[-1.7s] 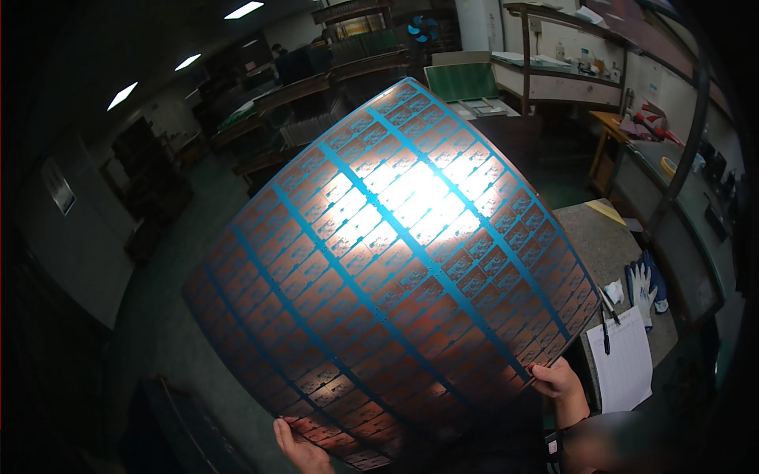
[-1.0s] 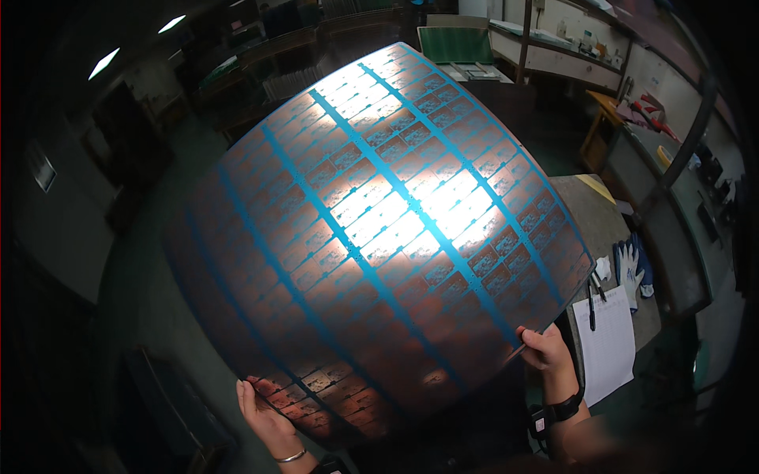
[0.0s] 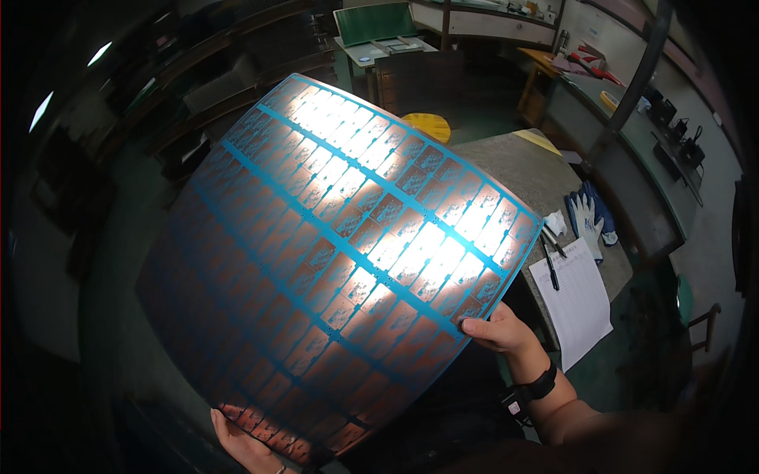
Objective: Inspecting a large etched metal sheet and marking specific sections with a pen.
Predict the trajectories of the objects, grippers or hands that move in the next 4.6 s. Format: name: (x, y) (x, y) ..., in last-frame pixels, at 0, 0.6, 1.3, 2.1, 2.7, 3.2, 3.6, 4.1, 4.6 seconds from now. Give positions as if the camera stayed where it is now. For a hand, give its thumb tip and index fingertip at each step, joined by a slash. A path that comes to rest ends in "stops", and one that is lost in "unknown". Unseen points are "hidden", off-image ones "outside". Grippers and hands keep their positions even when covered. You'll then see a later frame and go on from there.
copper circuit panel with blue pattern: (330, 267) (306, 244) (280, 236) (432, 149) (350, 206) (332, 232) (335, 228) (334, 224) (332, 242)
left hand: (213, 411)/(221, 410) (210, 415)/(228, 417) (210, 428)/(225, 417) (343, 315)/(358, 314) (295, 324)/(305, 321) (320, 281)/(321, 276) stops
right hand: (468, 324)/(446, 297) (455, 338)/(443, 323) (444, 345)/(440, 346) (563, 241)/(555, 214) (404, 194)/(406, 182) (345, 216)/(351, 214) (348, 206)/(352, 204) (345, 194)/(347, 188) (334, 225)/(327, 201)

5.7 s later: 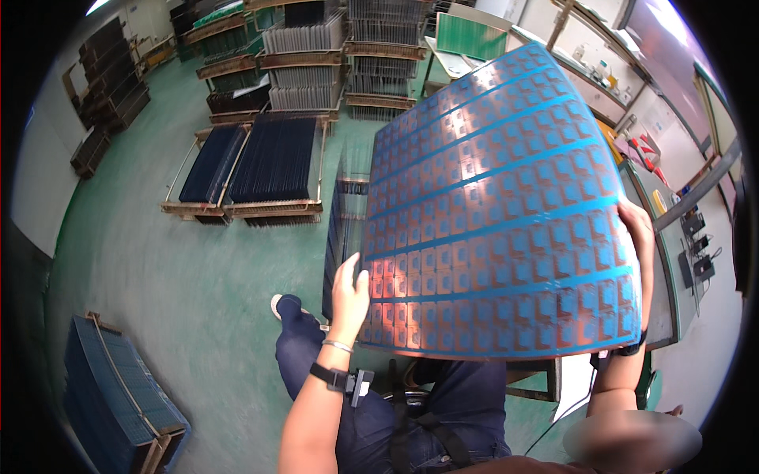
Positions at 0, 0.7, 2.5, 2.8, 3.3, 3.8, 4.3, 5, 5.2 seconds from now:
copper circuit panel with blue pattern: (498, 213) (474, 262) (445, 221) (453, 235) (461, 229) (459, 236) (446, 265) (457, 294) (462, 297)
left hand: (364, 273)/(356, 256) (301, 301)/(316, 318) (386, 374)/(380, 348) (379, 373)/(364, 339) (394, 386)/(392, 369) (385, 388)/(394, 380) (343, 369)/(356, 333) (314, 356)/(335, 330) (311, 354)/(332, 328)
right hand: (625, 203)/(610, 196) (581, 284)/(568, 294) (582, 287)/(576, 280) (584, 299)/(576, 295) (583, 312)/(574, 304) (584, 312)/(571, 298) (591, 306)/(580, 292) (601, 305)/(589, 291) (601, 306)/(589, 290)

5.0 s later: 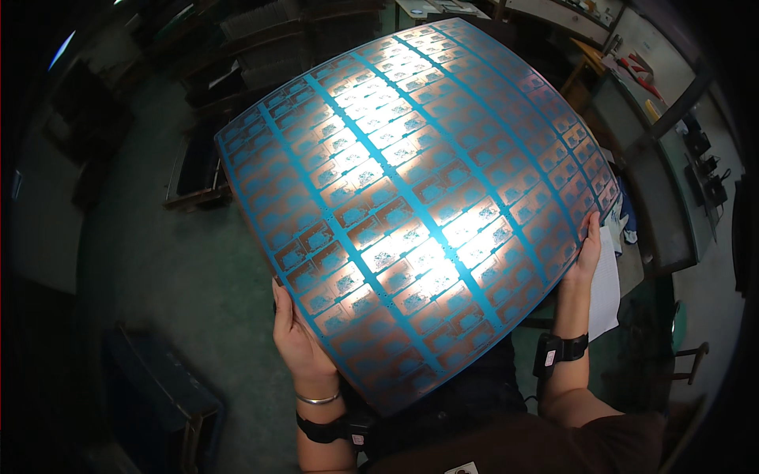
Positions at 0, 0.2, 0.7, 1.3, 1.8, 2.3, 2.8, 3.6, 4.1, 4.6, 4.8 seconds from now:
copper circuit panel with blue pattern: (415, 207) (419, 208) (424, 210) (420, 198) (371, 200) (363, 193) (373, 193) (372, 181) (372, 175) (369, 164) (368, 154)
left hand: (278, 288)/(292, 259) (275, 287)/(289, 256) (272, 289)/(282, 254) (274, 289)/(272, 271) (234, 307)/(230, 291) (217, 318)/(221, 306) (219, 319)/(230, 317) (204, 330)/(221, 329) (203, 332)/(218, 324) (183, 305)/(191, 293) (154, 295)/(140, 277)
right hand: (596, 212)/(580, 197) (596, 212)/(579, 197) (593, 212)/(578, 196) (583, 214)/(568, 200) (591, 215)/(581, 204) (580, 216)/(571, 209) (582, 210)/(575, 202) (577, 213)/(576, 213) (575, 213)/(573, 211) (566, 200)/(556, 191) (562, 190)/(553, 179)

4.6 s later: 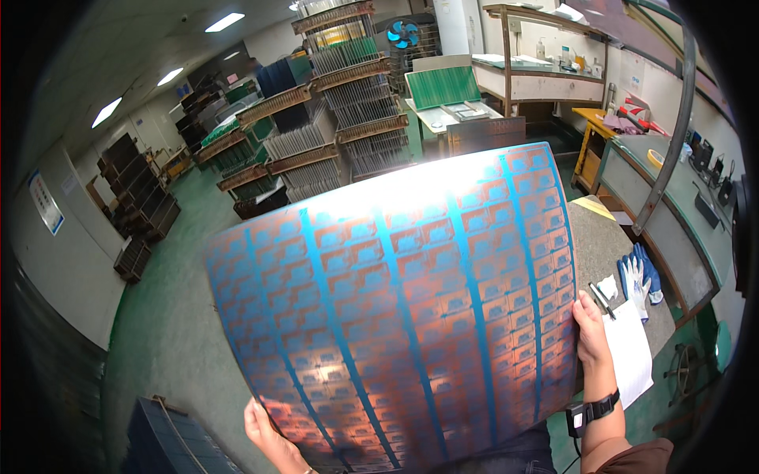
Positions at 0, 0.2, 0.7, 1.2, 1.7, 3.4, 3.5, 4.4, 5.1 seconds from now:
copper circuit panel with blue pattern: (409, 308) (408, 293) (380, 253) (422, 300) (432, 318) (445, 316) (445, 314) (443, 315) (434, 298)
left hand: (253, 405)/(259, 397) (231, 395)/(216, 379) (421, 404)/(401, 374) (372, 408)/(362, 381) (363, 392)/(366, 373) (298, 411)/(293, 398) (296, 411)/(292, 399) (274, 423)/(272, 411) (287, 419)/(293, 415)
right hand: (576, 302)/(568, 295) (571, 294)/(563, 286) (544, 306)/(537, 295) (574, 314)/(560, 302) (571, 319)/(557, 307) (618, 309)/(596, 293) (617, 310)/(595, 293) (606, 322)/(582, 306) (595, 288)/(580, 275)

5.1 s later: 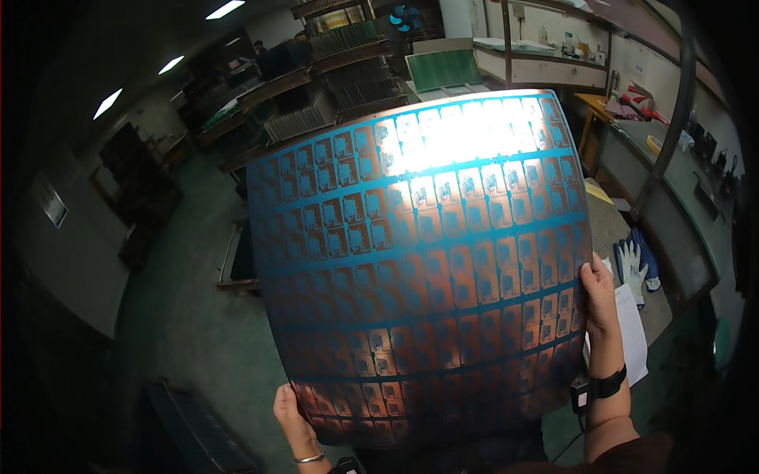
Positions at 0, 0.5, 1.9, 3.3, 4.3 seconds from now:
copper circuit panel with blue pattern: (421, 267) (409, 263) (409, 302) (422, 281) (413, 297)
left hand: (281, 390)/(287, 386) (266, 353)/(263, 341) (309, 336)/(300, 310) (322, 372)/(341, 369) (273, 389)/(307, 384)
right hand: (585, 263)/(572, 250) (591, 248)/(581, 237) (600, 285)/(583, 277) (592, 280)/(578, 270) (601, 281)/(581, 268)

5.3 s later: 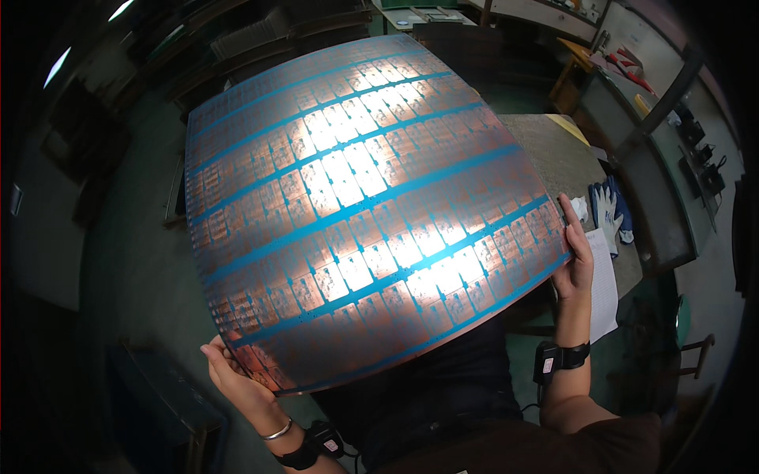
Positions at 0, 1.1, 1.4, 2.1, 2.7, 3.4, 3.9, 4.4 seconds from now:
copper circuit panel with blue pattern: (370, 211) (398, 201) (397, 183) (389, 181) (368, 190) (346, 200) (375, 180) (337, 115)
left hand: (200, 346)/(233, 338) (214, 349)/(233, 347) (212, 352)/(226, 348) (207, 355)/(220, 351) (198, 361)/(220, 371) (209, 367)/(234, 376) (189, 333)/(208, 310) (313, 328)/(295, 302)
right hand: (572, 226)/(559, 199) (583, 239)/(562, 208) (573, 247)/(544, 227) (568, 247)/(543, 232) (558, 239)/(540, 225) (539, 249)/(527, 243) (549, 217)/(538, 201) (532, 221)/(517, 202)

